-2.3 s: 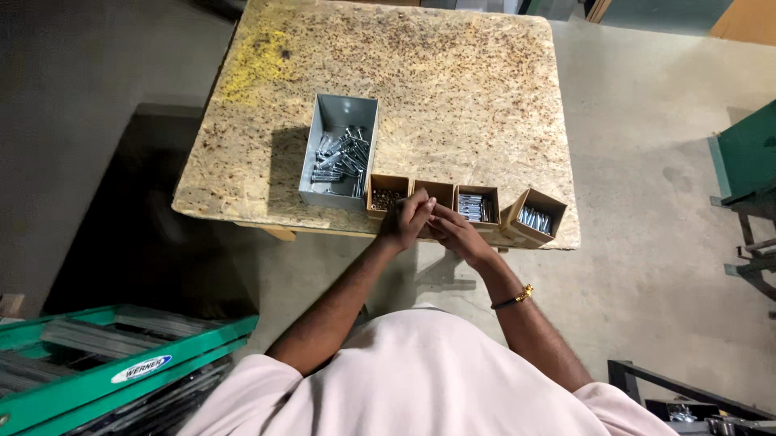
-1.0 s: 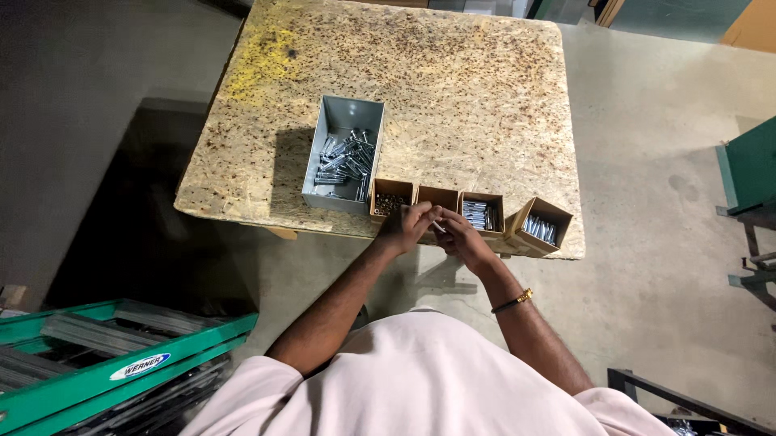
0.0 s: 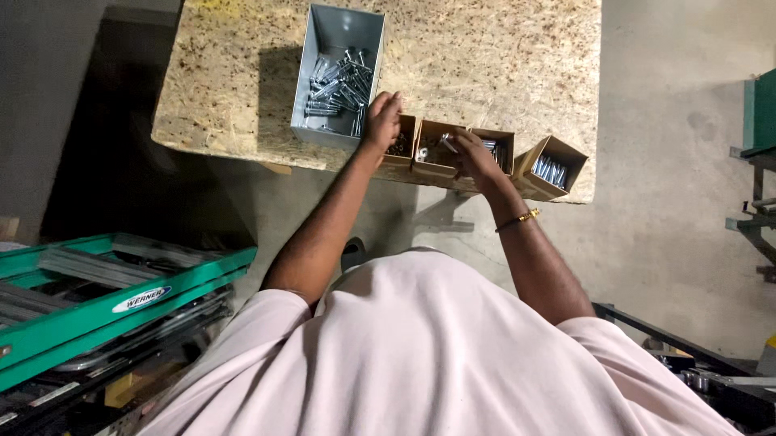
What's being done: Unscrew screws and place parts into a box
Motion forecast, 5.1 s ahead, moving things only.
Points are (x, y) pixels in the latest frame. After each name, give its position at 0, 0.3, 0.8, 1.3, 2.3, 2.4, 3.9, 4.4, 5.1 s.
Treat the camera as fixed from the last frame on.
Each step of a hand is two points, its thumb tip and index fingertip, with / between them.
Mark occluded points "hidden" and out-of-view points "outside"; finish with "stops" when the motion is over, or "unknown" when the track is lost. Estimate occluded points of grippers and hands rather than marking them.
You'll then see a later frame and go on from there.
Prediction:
silver anchor bolt: (450, 144) (461, 141) (482, 135) (500, 154) (568, 171) hidden hidden hidden hidden
silver metal sleeve: hidden hidden hidden (512, 150) (611, 183) (597, 177) hidden hidden hidden
left hand: (400, 91)/(400, 107) (391, 109)/(393, 123) (409, 114)/(408, 121) (494, 161)/(480, 151) (568, 179)/(574, 172) (574, 184)/(587, 172) (356, 102)/(353, 100) (327, 85)/(323, 75) (411, 131)/(402, 126)
right hand: (450, 134)/(450, 136) (440, 142)/(448, 148) (479, 122)/(481, 143) (527, 138)/(513, 148) (607, 176)/(609, 178) (595, 171)/(598, 174) (470, 154)/(472, 148) (429, 151)/(424, 143) (422, 131)/(419, 129)

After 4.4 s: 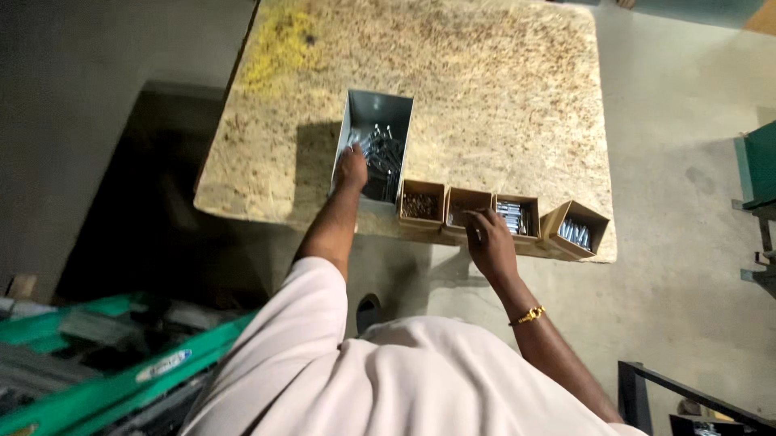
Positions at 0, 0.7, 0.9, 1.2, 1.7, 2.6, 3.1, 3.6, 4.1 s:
silver anchor bolt: hidden (448, 203) (468, 211) (498, 199) (480, 231) (472, 232) (466, 230) hidden hidden
left hand: (360, 158)/(356, 149) (453, 206)/(443, 201) (471, 219)/(466, 215) (477, 233)/(485, 232) (473, 224)/(476, 224) (474, 211)/(465, 233) (468, 214)/(463, 232) stops
right hand: (467, 223)/(462, 216) (461, 206)/(456, 203) (480, 200)/(474, 198) (493, 203)/(486, 196) (480, 228)/(481, 228) (475, 233)/(474, 228) (472, 234)/(472, 207) (464, 230)/(470, 204) (462, 242)/(468, 233)

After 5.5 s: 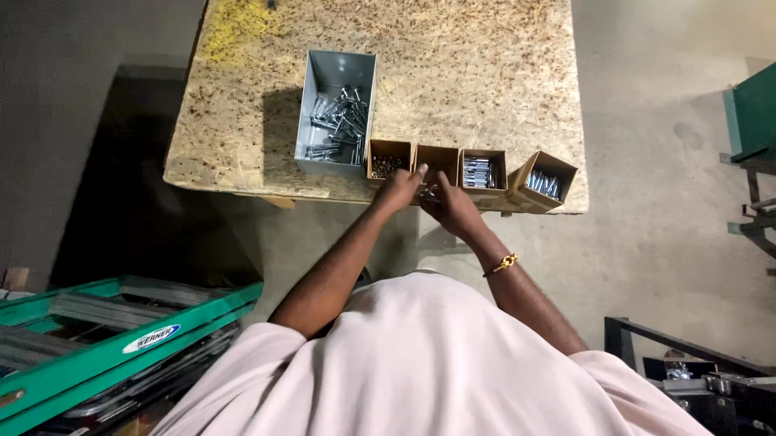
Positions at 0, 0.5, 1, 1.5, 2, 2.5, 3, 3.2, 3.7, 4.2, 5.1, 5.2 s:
silver anchor bolt: (428, 194) (442, 171) (456, 165) (469, 158) (480, 180) (522, 173) hidden hidden hidden hidden hidden hidden
silver metal sleeve: hidden hidden hidden (475, 150) (559, 166) (577, 190) (589, 203) (587, 199) (553, 180) (497, 156) hidden hidden
left hand: (426, 163)/(413, 192) (407, 163)/(396, 148) (424, 165)/(421, 158) (464, 169)/(458, 168) (479, 189)/(470, 194) (508, 173)/(506, 173) (544, 187)/(542, 188) (544, 192)/(538, 188) (548, 190)/(545, 182) (493, 157)/(494, 154) (466, 163)/(465, 164) (441, 155)/(438, 157)
right hand: (419, 203)/(430, 182) (435, 170)/(443, 164) (428, 153)/(432, 153) (489, 133)/(476, 145) (577, 149)/(564, 152) (570, 178)/(581, 178) (590, 191)/(596, 196) (587, 186)/(593, 191) (551, 167)/(569, 160) (526, 166)/(526, 165) (524, 181)/(534, 184) (527, 178)/(532, 176)

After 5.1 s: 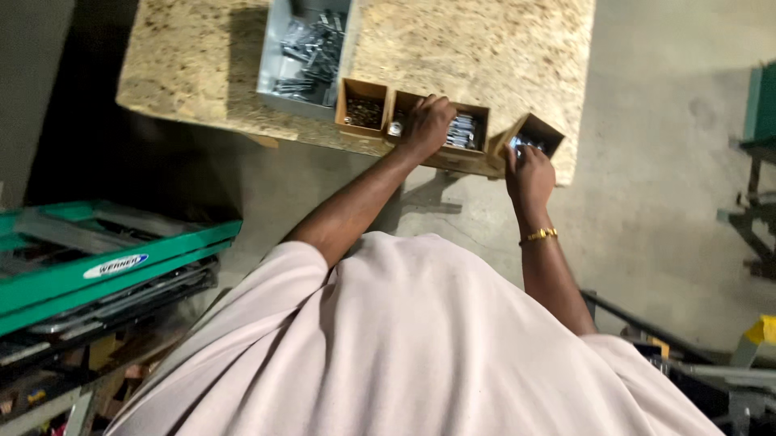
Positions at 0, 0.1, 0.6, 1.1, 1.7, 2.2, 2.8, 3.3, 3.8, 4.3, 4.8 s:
silver anchor bolt: hidden hidden hidden hidden (422, 121) (427, 134) (435, 124) (415, 133) (403, 138) (410, 130) (416, 124)
left hand: (450, 119)/(448, 121) (423, 108)/(419, 109) (309, 81)/(308, 77) (329, 65)/(324, 58) (416, 134)/(412, 126) (420, 126)/(419, 113) (422, 130)/(412, 123) (412, 117)/(406, 127) (407, 109)/(401, 125) (418, 108)/(407, 130) (412, 111)/(416, 115)
right hand: (504, 146)/(516, 150) (507, 144)/(513, 142) (436, 129)/(435, 122) (410, 127)/(405, 128) (429, 114)/(424, 120) (428, 127)/(427, 129) (437, 113)/(438, 120) (415, 135)/(415, 140) (401, 142)/(397, 132) (403, 133)/(391, 120) (414, 127)/(414, 131)

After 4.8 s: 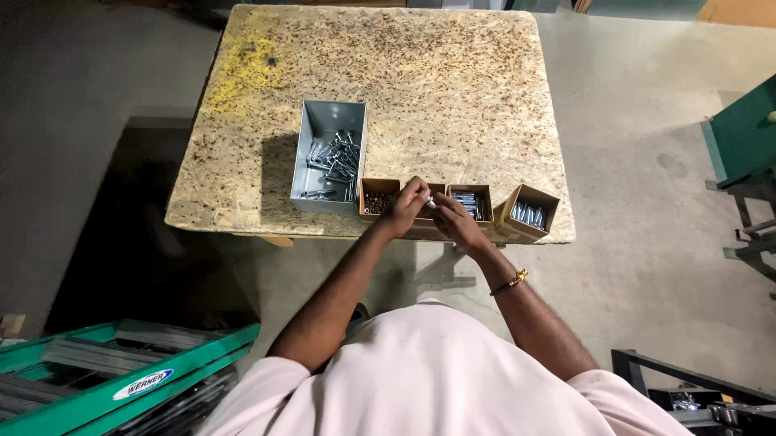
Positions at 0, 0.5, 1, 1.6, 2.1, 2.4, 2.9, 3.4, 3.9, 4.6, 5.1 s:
silver anchor bolt: (430, 202) (435, 191) (431, 188) (446, 191) (459, 193) (470, 200) (499, 216) hidden hidden hidden hidden
silver metal sleeve: hidden hidden hidden hidden hidden (484, 193) (570, 206) (595, 219) (545, 210) hidden hidden
left hand: (425, 193)/(428, 196) (437, 185)/(431, 195) (433, 173)/(428, 184) (398, 172)/(401, 184) (395, 195)/(388, 181) (470, 209)/(457, 194) (487, 223)/(486, 222) (526, 213)/(533, 215) (535, 224)/(543, 211) (459, 204)/(457, 210) (353, 181)/(350, 183)
right hand: (430, 205)/(430, 209) (433, 192)/(426, 197) (429, 191)/(424, 192) (432, 199)/(440, 208) (455, 180)/(458, 197) (496, 181)/(482, 192) (591, 199)/(570, 202) (596, 213)/(590, 210) (535, 207)/(543, 205) (497, 207)/(502, 208) (458, 203)/(463, 204)

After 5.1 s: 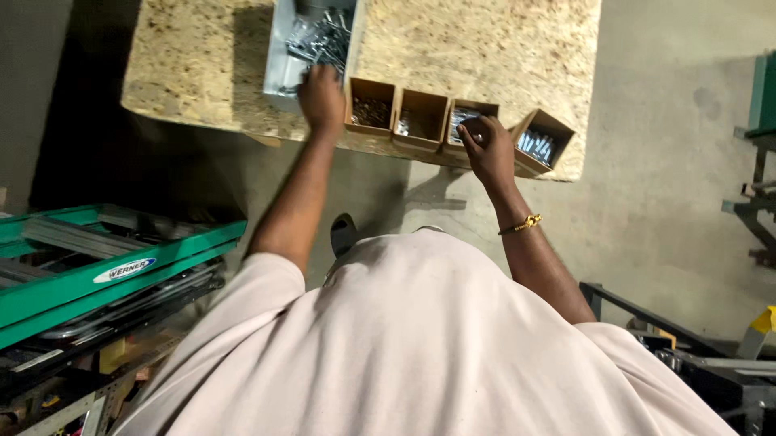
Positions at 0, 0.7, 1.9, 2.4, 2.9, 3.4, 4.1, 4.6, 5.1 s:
silver anchor bolt: hidden hidden (421, 142) (434, 132) (434, 135) (431, 133) (427, 136) (426, 145) (445, 118)
left hand: (340, 80)/(336, 83) (328, 68)/(328, 73) (423, 117)/(425, 133) (432, 118)/(429, 125) (440, 114)/(429, 136) (436, 109)/(423, 124) (423, 116)/(424, 134) (429, 115)/(424, 132) (365, 77)/(364, 89)
right hand: (455, 125)/(461, 126) (418, 117)/(423, 119) (418, 147)/(404, 138) (431, 131)/(426, 135) (433, 137)/(421, 132) (428, 129)/(420, 131) (422, 128)/(421, 136) (424, 134)/(419, 140) (443, 117)/(443, 122)

